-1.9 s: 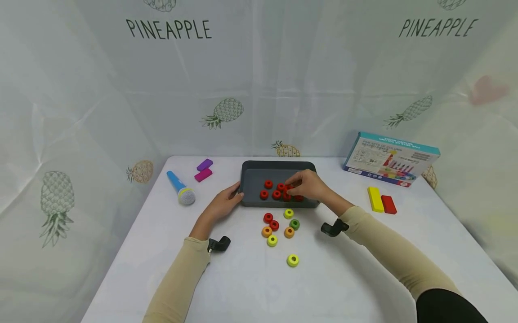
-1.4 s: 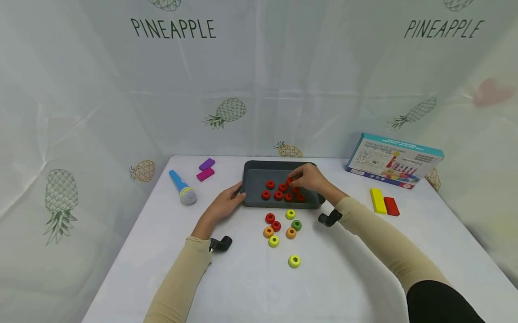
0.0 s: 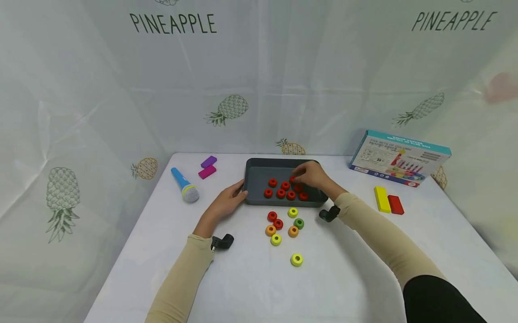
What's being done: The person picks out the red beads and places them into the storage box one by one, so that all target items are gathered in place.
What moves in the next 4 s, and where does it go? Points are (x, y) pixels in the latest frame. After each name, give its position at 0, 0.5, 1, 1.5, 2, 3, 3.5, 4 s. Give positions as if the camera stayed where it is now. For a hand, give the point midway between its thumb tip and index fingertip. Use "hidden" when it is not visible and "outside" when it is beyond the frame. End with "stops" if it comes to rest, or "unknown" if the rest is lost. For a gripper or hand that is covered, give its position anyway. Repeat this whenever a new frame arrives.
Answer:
red bead: (278, 224) (278, 224) (278, 224) (278, 224) (277, 223) (278, 217) (277, 207) (280, 192)
right hand: (295, 177) (294, 183) (284, 201) (279, 218) (276, 227) (276, 221) (277, 211) (280, 195)

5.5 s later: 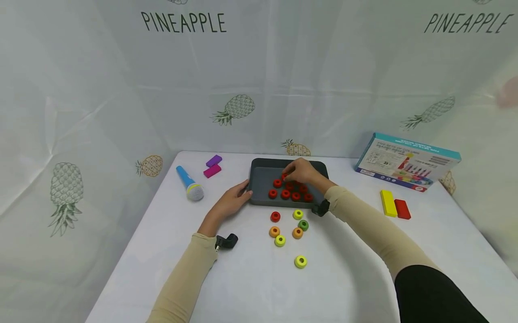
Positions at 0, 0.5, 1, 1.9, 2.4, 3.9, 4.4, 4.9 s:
red bead: (275, 216) (275, 216) (275, 216) (275, 216) (275, 216) (275, 218) (275, 217) (279, 205)
right hand: (285, 177) (285, 179) (287, 177) (286, 187) (283, 198) (275, 223) (275, 221) (282, 208)

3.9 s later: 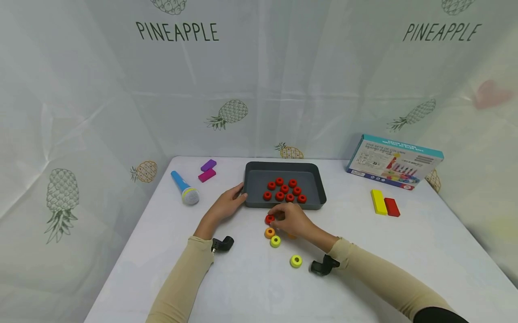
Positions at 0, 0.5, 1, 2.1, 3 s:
red bead: (270, 219) (270, 217) (273, 205) (284, 178) (286, 174)
right hand: (270, 223) (270, 222) (276, 209) (286, 178) (289, 174)

